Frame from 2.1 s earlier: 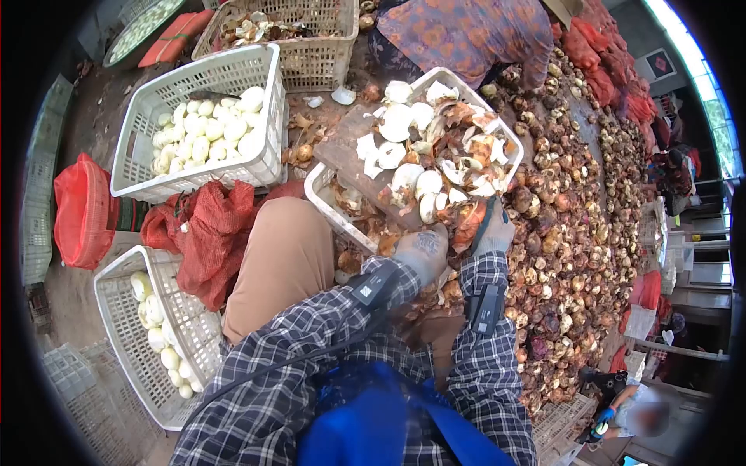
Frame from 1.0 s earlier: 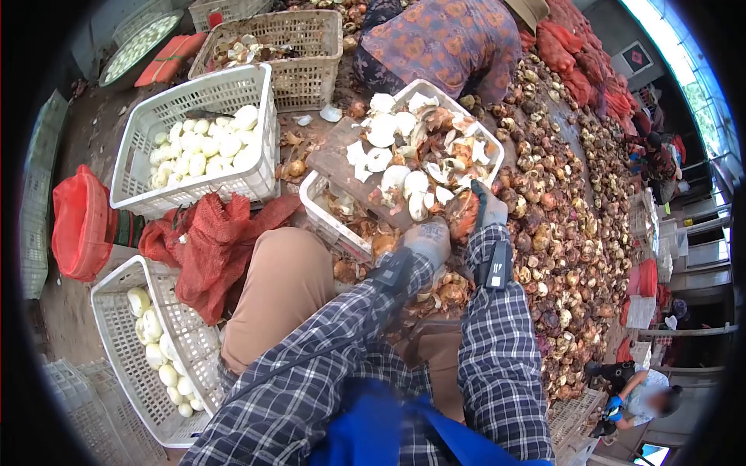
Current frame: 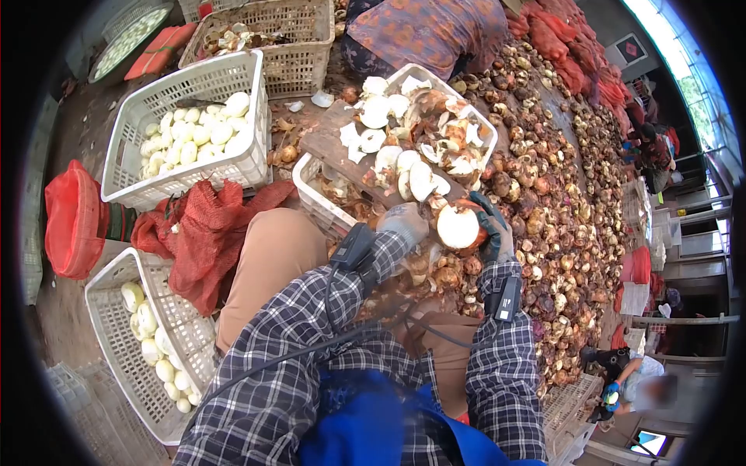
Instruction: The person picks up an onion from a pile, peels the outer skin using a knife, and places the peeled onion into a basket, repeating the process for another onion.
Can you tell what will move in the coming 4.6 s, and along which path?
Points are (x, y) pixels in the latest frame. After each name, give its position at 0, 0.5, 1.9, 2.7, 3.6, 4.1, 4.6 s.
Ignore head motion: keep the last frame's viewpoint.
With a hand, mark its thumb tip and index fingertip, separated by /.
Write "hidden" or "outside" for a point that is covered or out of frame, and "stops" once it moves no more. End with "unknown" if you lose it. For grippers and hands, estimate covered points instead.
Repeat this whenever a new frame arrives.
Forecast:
large onion: (460, 226) (459, 219) (456, 219) (453, 224) (445, 222) (449, 215) (449, 215)
left hand: (425, 220)/(412, 215) (431, 212)/(434, 214) (420, 265)/(418, 243) (420, 277)/(416, 251) (426, 267)/(418, 248) (436, 257)/(426, 242) (421, 254)/(415, 231)
right hand: (483, 215)/(478, 200) (484, 216)/(475, 204) (454, 237)/(478, 213) (445, 251)/(477, 222) (438, 251)/(469, 225) (445, 242)/(471, 222) (445, 242)/(474, 221)

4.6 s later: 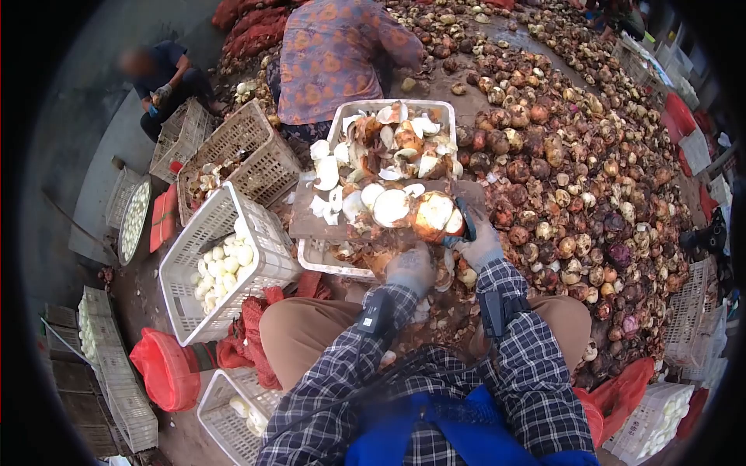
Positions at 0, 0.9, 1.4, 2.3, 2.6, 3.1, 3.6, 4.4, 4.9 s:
large onion: (436, 216) (418, 208) (427, 205) (406, 185) (405, 187) (405, 188) (406, 181) (410, 180) (420, 173)
wooden-handled knife: hidden (402, 245) (402, 228) (367, 181) (367, 180) (370, 178) (366, 164) (378, 168) (361, 174)
cut onion chunk: hidden (450, 221) hidden hidden (432, 221) stops
left hand: (431, 266)/(418, 248) (407, 251)/(400, 243) (414, 251)/(392, 206) (392, 186)/(384, 182) (392, 189)/(385, 177) (391, 188)/(382, 179) (389, 173)/(385, 166) (398, 189)/(385, 170) (384, 181)/(375, 173)
right hand: (446, 242)/(465, 204) (443, 235)/(456, 202) (442, 213)/(446, 182) (433, 209)/(431, 181) (429, 195)/(434, 177) (410, 183)/(418, 174) (415, 168)/(412, 166) (413, 166)/(407, 159) (434, 142)/(417, 146)

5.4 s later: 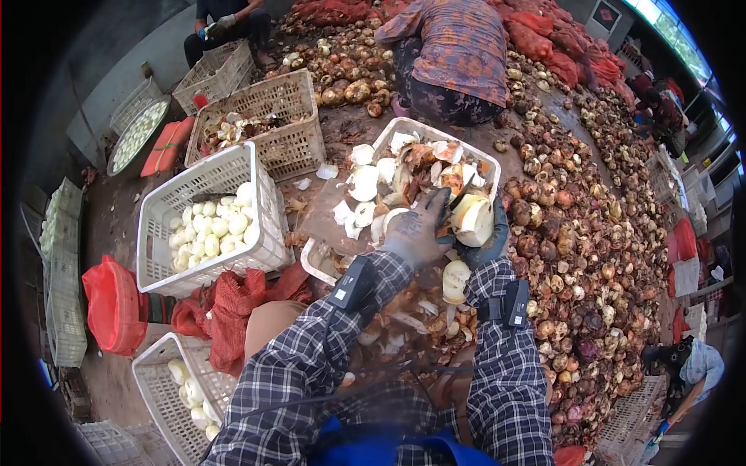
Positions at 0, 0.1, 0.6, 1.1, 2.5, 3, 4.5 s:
large onion: (472, 219) (471, 218) (474, 221) (470, 213) (531, 249) (533, 246) (540, 240)
wooden-handled knife: (445, 211) (453, 211) (411, 194) (423, 187) (500, 281) (502, 275) (509, 284)
left hand: (447, 239)/(441, 189) (448, 241)/(445, 190) (421, 214)/(399, 194) (418, 196)/(431, 195) (471, 310)/(483, 281) (476, 321)/(486, 278) (479, 322)/(486, 274)
right hand: (499, 201)/(475, 193) (494, 201)/(474, 192) (500, 201)/(476, 196) (511, 201)/(495, 174) (542, 279)/(539, 206) (528, 282)/(556, 202) (582, 241)/(552, 216)

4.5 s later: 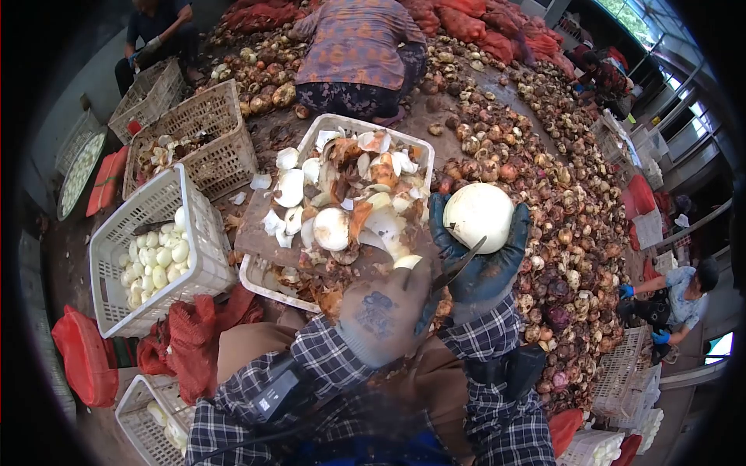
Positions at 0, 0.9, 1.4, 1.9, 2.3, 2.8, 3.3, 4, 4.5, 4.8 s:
large onion: (478, 218) hidden hidden hidden (474, 210) (464, 211) (449, 214) (421, 231) (424, 222) (414, 230)
wooden-handled knife: (451, 270) (448, 262) (452, 261) (441, 250) (427, 239) (422, 232) (412, 229) (397, 224) (387, 220) (383, 215)
left hand: (424, 316)/(422, 264) (410, 283)/(421, 238) (412, 288)/(425, 242) (408, 283)/(418, 233) (416, 287)/(417, 218) (391, 274)/(410, 207) (383, 274)/(401, 204) (364, 264)/(379, 209) (390, 268)/(377, 209) (376, 248)/(365, 201)

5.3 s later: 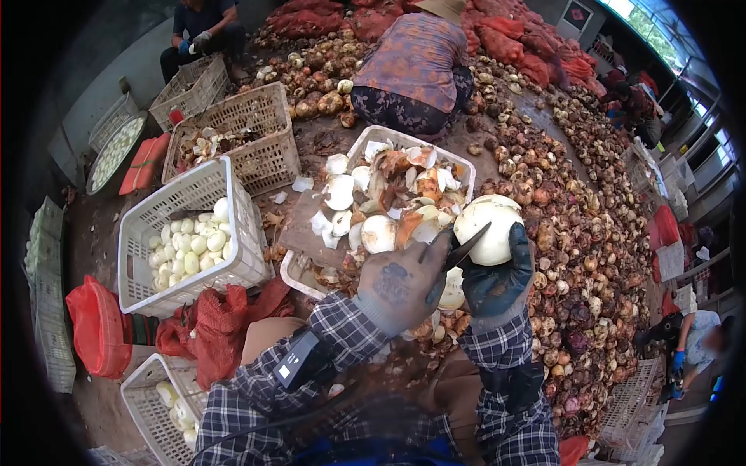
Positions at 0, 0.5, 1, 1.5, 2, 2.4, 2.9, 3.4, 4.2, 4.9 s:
large onion: (488, 230) (475, 234) (478, 234) (450, 244) (462, 252) (461, 249) (465, 248) (469, 240) (457, 247) (457, 248)
wooden-handled knife: (460, 252) (424, 206) (418, 207) (400, 235) (421, 217) (397, 223) (391, 220) (403, 207) (423, 216) (421, 211)
left hand: (435, 284)/(445, 231) (438, 223)/(435, 217) (438, 227)/(431, 211) (421, 220)/(422, 217) (447, 249)/(440, 222) (430, 241)/(423, 218) (429, 243)/(425, 216) (437, 223)/(421, 202) (429, 247)/(420, 198) (431, 247)/(418, 200)
right hand: (520, 231)/(499, 212) (499, 243)/(483, 215) (486, 244)/(484, 220) (465, 239)/(477, 209) (477, 244)/(472, 218) (487, 239)/(467, 220) (463, 255)/(462, 230) (472, 254)/(479, 215) (466, 272)/(471, 215) (468, 269)/(471, 213)

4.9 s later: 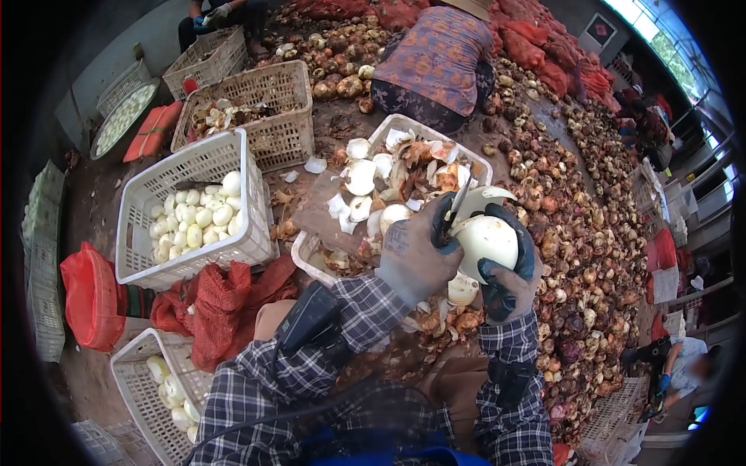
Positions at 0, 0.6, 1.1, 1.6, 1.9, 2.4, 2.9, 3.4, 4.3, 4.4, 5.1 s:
large onion: (486, 247) (526, 238) (523, 247) (486, 255) (482, 255) (518, 253) (515, 260) (547, 270) hidden hidden hidden
wooden-handled knife: (455, 206) (468, 203) (458, 214) (460, 203) (456, 203) (497, 267) (496, 248) (474, 229) (427, 192) (416, 187) (442, 221)
cut onion chunk: (463, 289) (463, 289) (463, 289) (463, 289) (463, 289) (463, 289) (463, 289) (463, 289) (463, 289) (463, 289) (477, 248)
left hand: (461, 243)/(452, 195) (483, 233)/(478, 192) (482, 228)/(478, 204) (476, 220)/(471, 212) (473, 215)/(464, 201) (470, 282)/(479, 253) (471, 273)/(467, 251) (462, 234)/(453, 224) (450, 213)/(445, 214) (442, 205)/(440, 207) (456, 225)/(453, 232)
right hand: (496, 268)/(500, 214) (557, 245)/(534, 215) (557, 251)/(533, 228) (520, 248)/(491, 234) (518, 257)/(493, 229) (544, 262)/(527, 232) (525, 277)/(530, 238) (595, 289)/(549, 235) (561, 454)/(583, 447) (550, 393)/(575, 375) (463, 265)/(497, 222)

